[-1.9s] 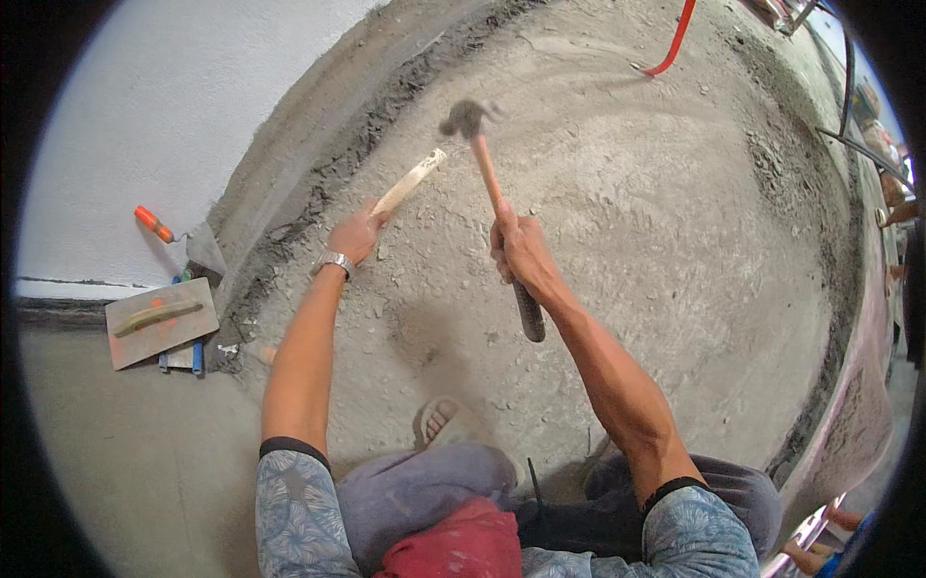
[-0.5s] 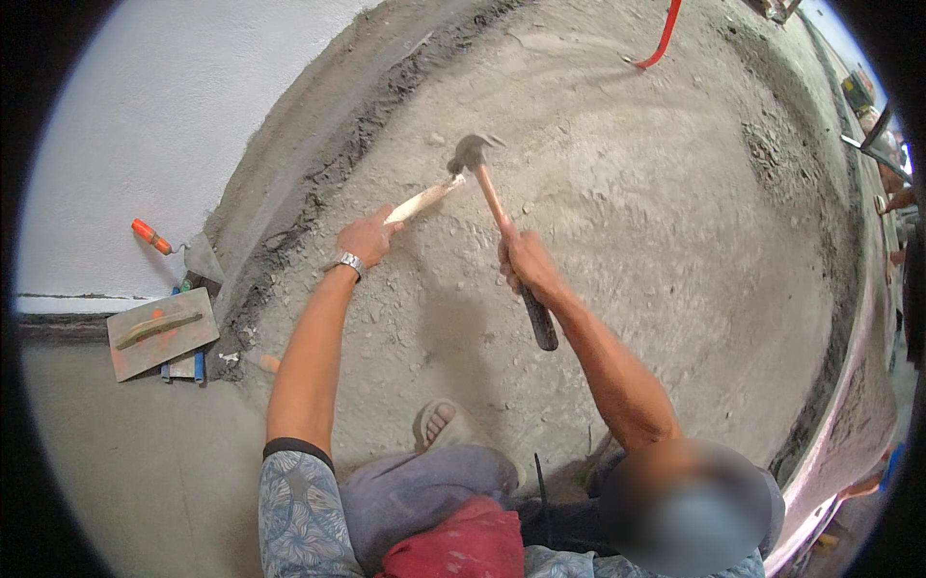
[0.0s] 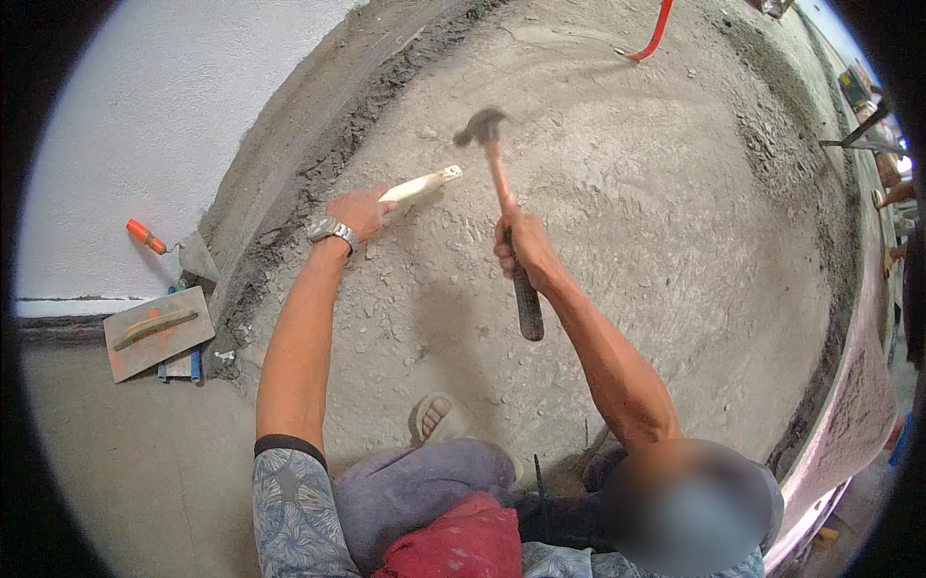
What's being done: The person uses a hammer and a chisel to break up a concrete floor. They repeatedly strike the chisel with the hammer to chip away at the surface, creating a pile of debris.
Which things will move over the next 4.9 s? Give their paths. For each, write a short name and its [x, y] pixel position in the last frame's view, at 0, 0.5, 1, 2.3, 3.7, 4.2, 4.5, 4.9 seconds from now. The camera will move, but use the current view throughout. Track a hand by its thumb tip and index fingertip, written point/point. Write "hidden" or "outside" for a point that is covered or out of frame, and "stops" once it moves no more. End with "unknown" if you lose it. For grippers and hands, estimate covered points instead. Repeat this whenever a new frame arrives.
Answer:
claw hammer with orange and black handle: [508, 210] [519, 215] [525, 279] [562, 194] [507, 236] [503, 231] [519, 224] [521, 245]
right hand: [513, 198]/[503, 242] [525, 212]/[503, 251] [540, 268]/[514, 294] [571, 211]/[537, 250] [522, 232]/[507, 276] [516, 229]/[504, 269] [524, 233]/[502, 268] [527, 249]/[517, 287]

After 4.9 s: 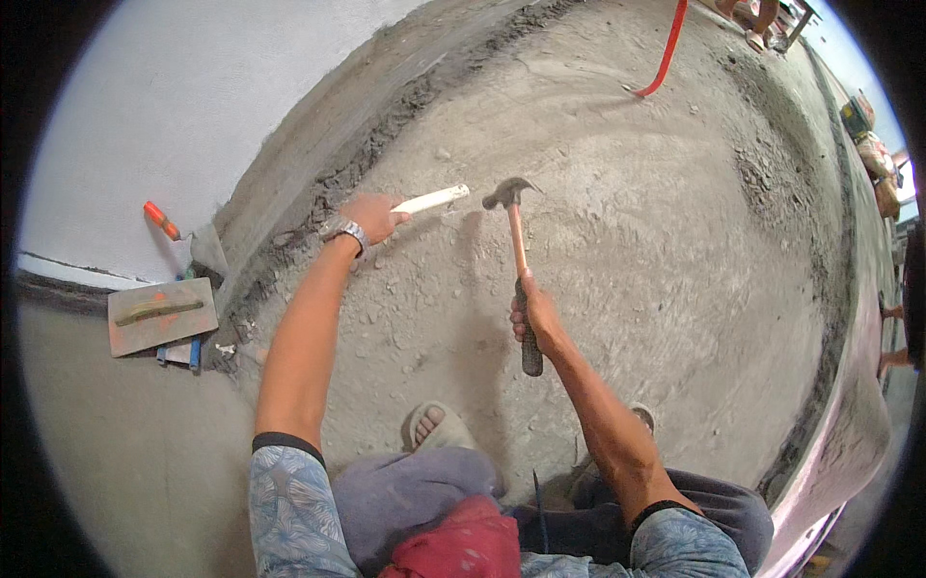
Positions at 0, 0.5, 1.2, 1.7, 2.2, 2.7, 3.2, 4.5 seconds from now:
claw hammer with orange and black handle: [522, 264] [507, 252] [514, 283] [533, 245] [538, 235] [552, 203] [555, 212] [544, 239]
cream-colored stick-like tool: [425, 201] [421, 213] [420, 196] [431, 215] [428, 214] [429, 209] [423, 216] [436, 220]
left hand: [403, 217]/[400, 204] [404, 228]/[402, 214] [400, 212]/[398, 199] [409, 231]/[408, 215] [406, 227]/[401, 214] [405, 226]/[403, 210] [401, 233]/[401, 217] [416, 236]/[414, 218]
right hand: [528, 269]/[517, 304] [513, 253]/[509, 294] [519, 285]/[510, 320] [528, 262]/[512, 292] [531, 252]/[511, 287] [554, 226]/[529, 267] [561, 230]/[534, 267] [549, 252]/[531, 291]

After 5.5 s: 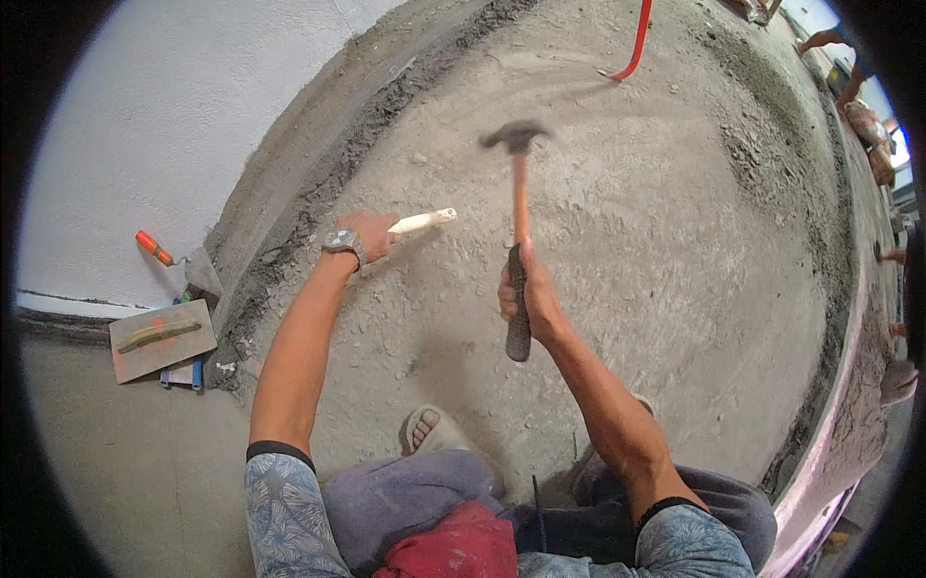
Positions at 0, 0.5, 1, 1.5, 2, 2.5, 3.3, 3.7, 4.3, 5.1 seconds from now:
claw hammer with orange and black handle: [521, 231] [500, 290] [545, 246] [537, 261] [567, 230] [566, 241] [513, 303] [594, 221] [588, 255] [535, 271]
cream-colored stick-like tool: [415, 223] [403, 215] [423, 226] [424, 226] [429, 228] [427, 229] [427, 235] [441, 224] stops
left hand: [392, 238]/[393, 221] [385, 236]/[387, 216] [403, 246]/[404, 224] [401, 243]/[402, 225] [408, 245]/[410, 225] [404, 247]/[406, 227] [403, 252]/[407, 232] [418, 241]/[422, 219] [409, 245]/[411, 227] [412, 243]/[415, 222]
right hand: [527, 244]/[509, 283] [489, 302]/[498, 329] [507, 276]/[516, 294] [497, 289]/[506, 301] [514, 271]/[527, 286] [516, 283]/[522, 296] [503, 333]/[510, 343] [540, 269]/[551, 286] [531, 285]/[538, 300] [518, 310]/[528, 321]

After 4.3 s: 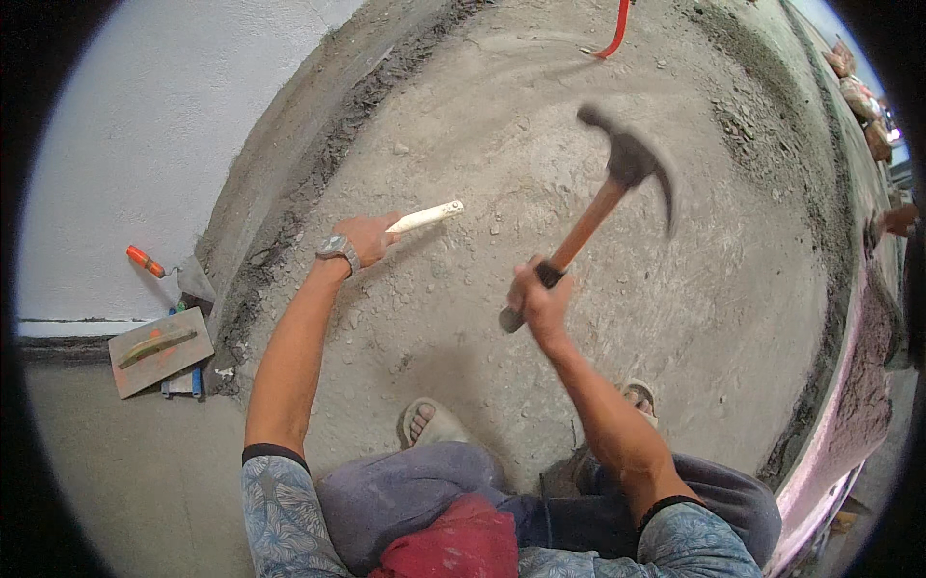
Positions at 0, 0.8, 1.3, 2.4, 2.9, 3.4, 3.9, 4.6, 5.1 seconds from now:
claw hammer with orange and black handle: [576, 238] [523, 258] [513, 283] [515, 268] [512, 274] [599, 245] [605, 257] [598, 233] [592, 224]
cream-colored stick-like tool: [417, 218] [420, 215] [428, 219] [422, 217] [406, 219] [388, 145] [124, 204] hidden hidden
left hand: [394, 238]/[396, 219] [397, 236]/[399, 214] [404, 238]/[409, 216] [399, 237]/[403, 215] [382, 234]/[384, 218] [383, 177]/[379, 174] [71, 191]/[102, 115] [207, 142]/[209, 104] [325, 126]/[304, 89]
right hand: [518, 272]/[526, 288] [508, 298]/[518, 309] [504, 320]/[517, 331] [503, 308]/[515, 320] [504, 314]/[512, 323] [608, 247]/[613, 242] [615, 268]/[610, 257] [596, 225]/[592, 213] [587, 216]/[586, 206]

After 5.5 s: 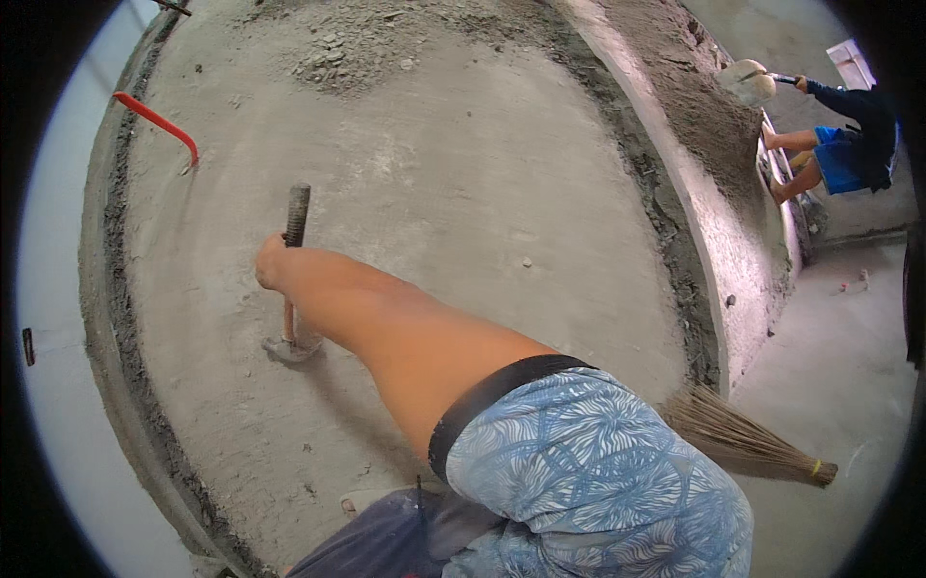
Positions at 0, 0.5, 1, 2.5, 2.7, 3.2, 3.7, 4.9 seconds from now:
claw hammer with orange and black handle: [291, 282] [289, 283] [301, 287] [296, 370] [245, 370] [216, 380] [209, 366] [218, 385]
cream-colored stick-like tool: hidden [54, 400] [173, 391] [188, 407] [193, 400] [198, 399] [195, 400] [198, 408]
left hand: [111, 472]/[93, 452] [85, 428]/[62, 415] [180, 416]/[170, 409] [194, 426]/[204, 436] [197, 422]/[204, 432] [201, 421]/[200, 423] [196, 420]/[198, 422] [200, 431]/[199, 429]
right hand: [276, 283]/[273, 275] [282, 286]/[278, 281] [310, 287]/[301, 278] [293, 369]/[324, 390] [248, 375]/[283, 393] [212, 378]/[242, 399] [210, 363]/[237, 389] [212, 388]/[240, 412]

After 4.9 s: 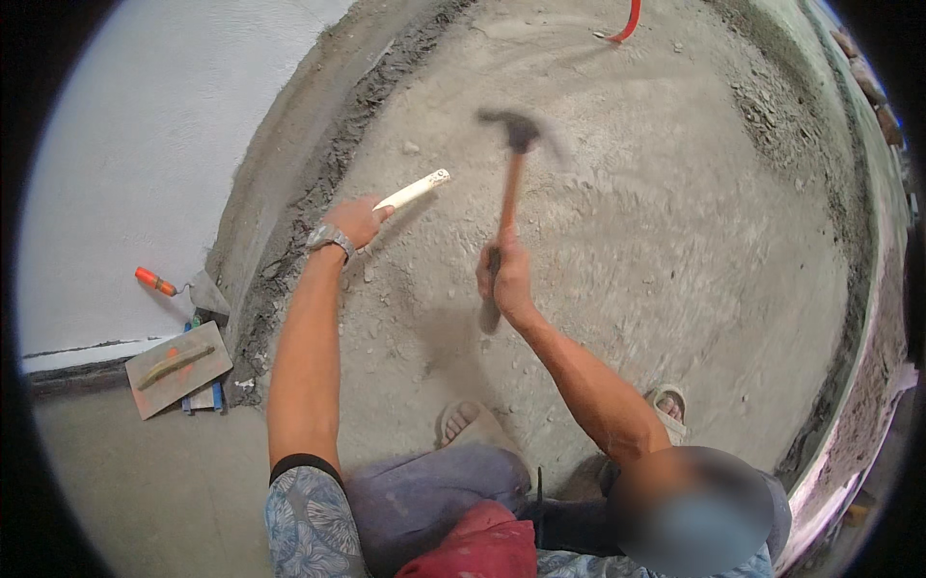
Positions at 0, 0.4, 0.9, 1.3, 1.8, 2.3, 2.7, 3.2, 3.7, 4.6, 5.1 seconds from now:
claw hammer with orange and black handle: [508, 217] [493, 219] [523, 193] [514, 205] [518, 206] [514, 201] [493, 212] [496, 205] [515, 201] [515, 221] [528, 226]
right hand: [504, 212]/[490, 258] [493, 216]/[479, 258] [528, 205]/[495, 247] [522, 202]/[509, 254] [521, 200]/[514, 249] [519, 198]/[514, 246] [493, 197]/[495, 245] [500, 204]/[505, 249] [524, 200]/[516, 248] [522, 215]/[519, 261] [534, 228]/[520, 271]

